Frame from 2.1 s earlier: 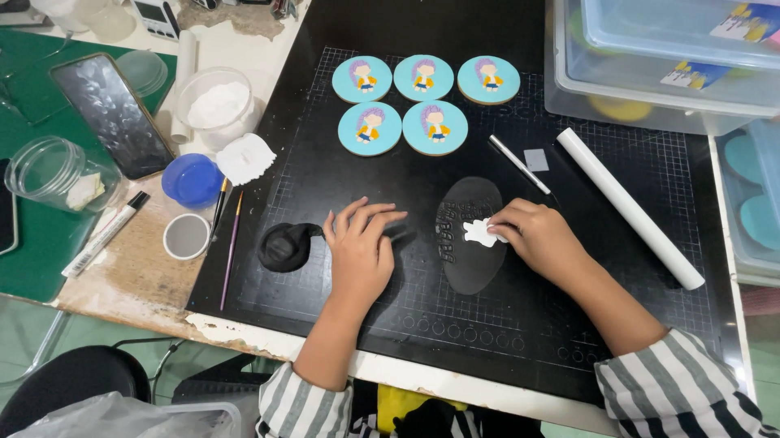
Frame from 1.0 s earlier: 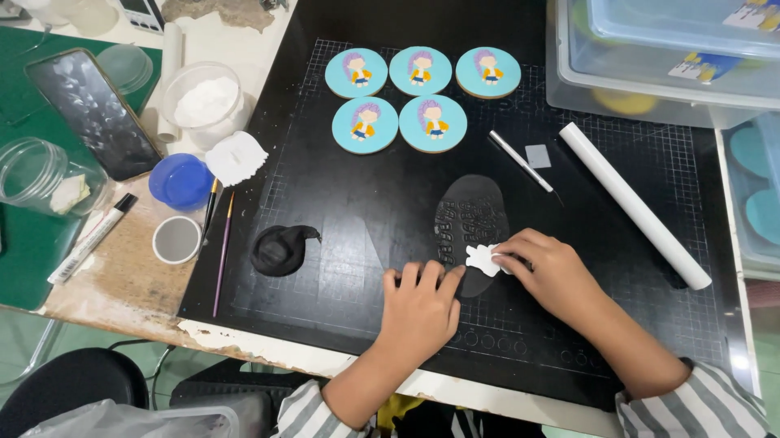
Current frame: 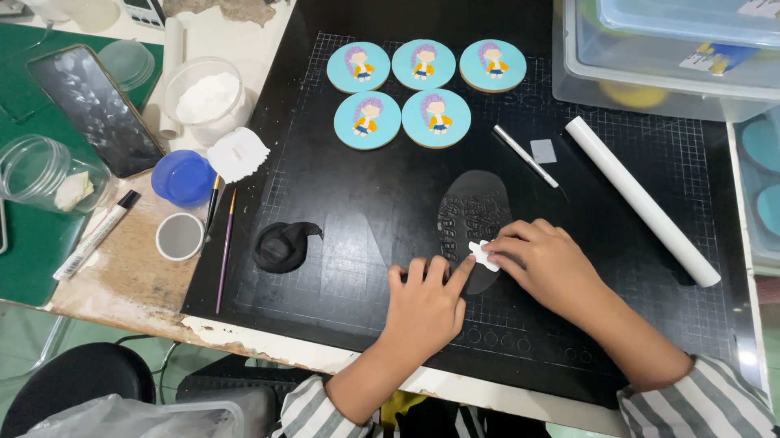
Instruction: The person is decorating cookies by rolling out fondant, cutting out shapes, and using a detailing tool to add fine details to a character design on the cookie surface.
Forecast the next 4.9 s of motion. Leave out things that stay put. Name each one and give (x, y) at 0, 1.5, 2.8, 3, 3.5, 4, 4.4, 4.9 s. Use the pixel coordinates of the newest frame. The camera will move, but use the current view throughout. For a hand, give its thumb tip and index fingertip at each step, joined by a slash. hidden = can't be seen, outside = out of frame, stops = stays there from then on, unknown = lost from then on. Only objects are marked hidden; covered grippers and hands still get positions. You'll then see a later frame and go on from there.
white plastic fondant cutter: (485, 254) (485, 255) (536, 239) (575, 233) (607, 223) hidden hidden hidden
silver craft knife: (528, 158) (528, 158) (528, 158) (528, 158) (528, 158) (530, 157) (525, 155) (566, 142)
round blue cookie with girl design: (367, 120) (367, 120) (367, 120) (367, 120) (367, 120) (371, 126) (379, 210) (396, 249)
left hand: (453, 294)/(469, 266) (451, 288)/(470, 265) (401, 273)/(420, 246) (406, 264)/(416, 235) (391, 152)/(324, 98) (396, 149)/(337, 94) (408, 238)/(355, 184) (408, 291)/(357, 218)
right hand: (496, 261)/(490, 249) (493, 256)/(491, 256) (546, 240)/(544, 232) (581, 233)/(584, 227) (605, 228)/(614, 204) (558, 188)/(560, 168) (545, 181)/(546, 167) (565, 181)/(572, 170)

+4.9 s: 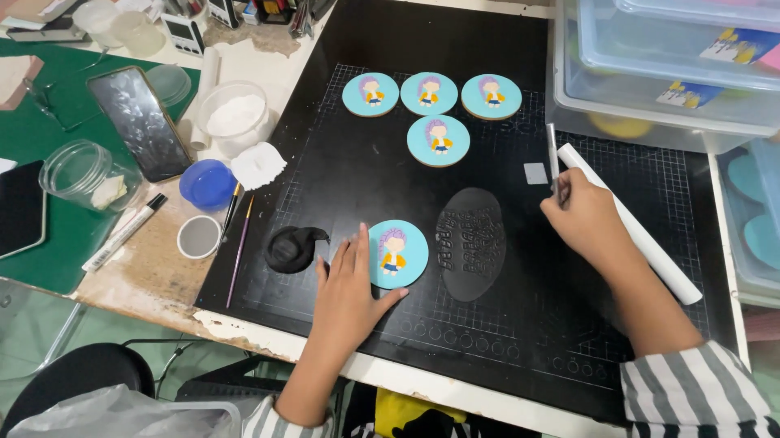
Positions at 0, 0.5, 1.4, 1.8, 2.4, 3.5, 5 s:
silver craft knife: (553, 164) (588, 210) (557, 263) (540, 264) (528, 252) (514, 258) (515, 266)
right hand: (552, 199)/(559, 189) (555, 227)/(563, 218) (513, 255)/(529, 269) (489, 260)/(486, 260) (488, 256)/(503, 249) (477, 263)/(492, 260) (475, 268)/(493, 265)

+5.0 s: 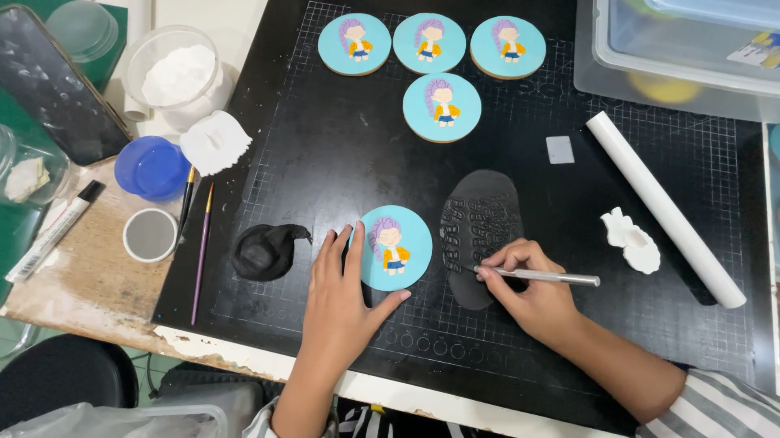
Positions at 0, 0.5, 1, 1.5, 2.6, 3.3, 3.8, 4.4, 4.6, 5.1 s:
silver craft knife: (533, 275) (533, 280) (530, 284) (529, 287) (530, 291) (532, 305) stops
right hand: (484, 273)/(505, 271) (484, 276)/(506, 275) (482, 277)/(503, 277) (480, 280)/(502, 283) (479, 282)/(501, 285) (480, 290)/(502, 294) stops

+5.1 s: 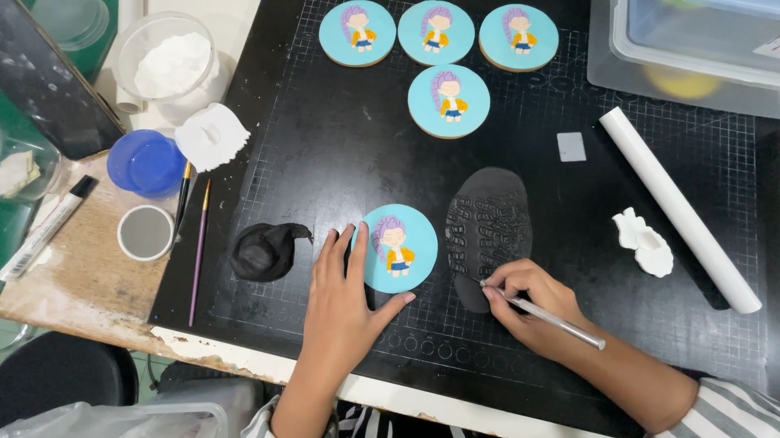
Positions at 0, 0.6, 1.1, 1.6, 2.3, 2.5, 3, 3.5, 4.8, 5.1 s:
silver craft knife: (539, 313) (564, 260) (516, 237) (510, 250) (505, 243) (504, 241) (505, 237) (506, 235) (512, 234) (513, 236)
right hand: (489, 294)/(507, 300) (511, 258)/(532, 256) (490, 258)/(508, 208) (487, 265)/(495, 218) (485, 262)/(491, 213) (484, 261)/(492, 211) (485, 257)/(494, 207) (485, 255)/(496, 204) (485, 254)/(496, 216) (484, 256)/(495, 221)

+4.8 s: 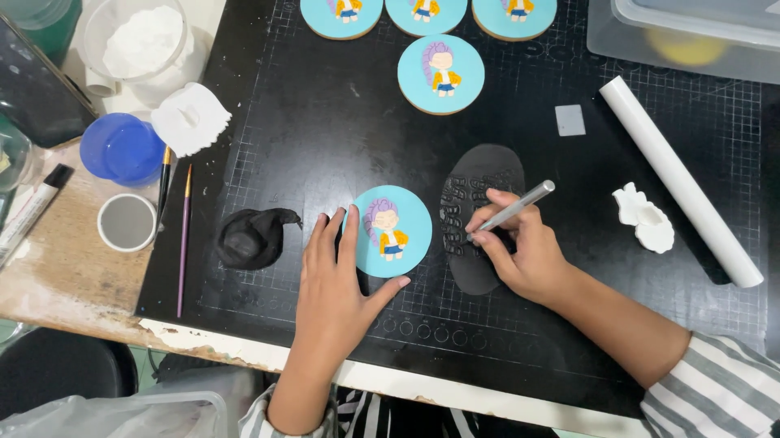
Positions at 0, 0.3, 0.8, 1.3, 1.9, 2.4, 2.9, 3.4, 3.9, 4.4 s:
silver craft knife: (508, 213) (510, 215) (512, 213) (509, 204) (504, 197) (498, 185) (493, 183) (493, 183) (496, 182) (517, 240)
left hand: (407, 278)/(352, 209) (407, 278)/(352, 209) (407, 279)/(352, 209) (407, 278)/(352, 208) (407, 279)/(352, 209) (447, 312)/(439, 299) (460, 290)/(459, 260) (460, 291)/(459, 258) (452, 295)/(456, 266) (409, 279)/(356, 209)
right hand: (481, 234)/(491, 195) (480, 236)/(491, 199) (482, 234)/(492, 197) (481, 231)/(489, 193) (480, 227)/(486, 185) (473, 220)/(483, 171) (473, 218)/(480, 169) (472, 219)/(481, 170) (474, 215)/(481, 172) (481, 246)/(496, 242)

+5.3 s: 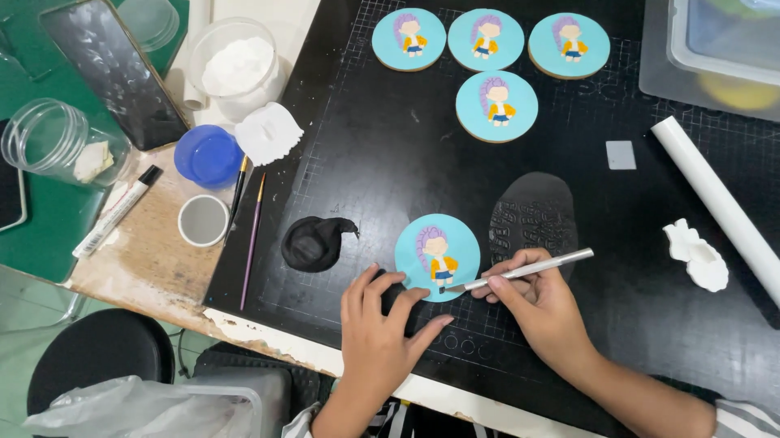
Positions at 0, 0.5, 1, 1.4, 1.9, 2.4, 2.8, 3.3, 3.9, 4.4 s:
silver craft knife: (520, 271) (522, 273) (524, 278) (524, 278) (523, 277) (525, 277) (543, 288) (536, 327) (523, 332) (520, 331)
right hand: (496, 283)/(507, 270) (495, 283)/(509, 271) (492, 283)/(506, 278) (491, 283)/(509, 280) (491, 283)/(509, 280) (493, 281)/(513, 276) (505, 292)/(520, 290) (492, 322)/(510, 327) (483, 322)/(500, 330) (482, 323)/(499, 329)

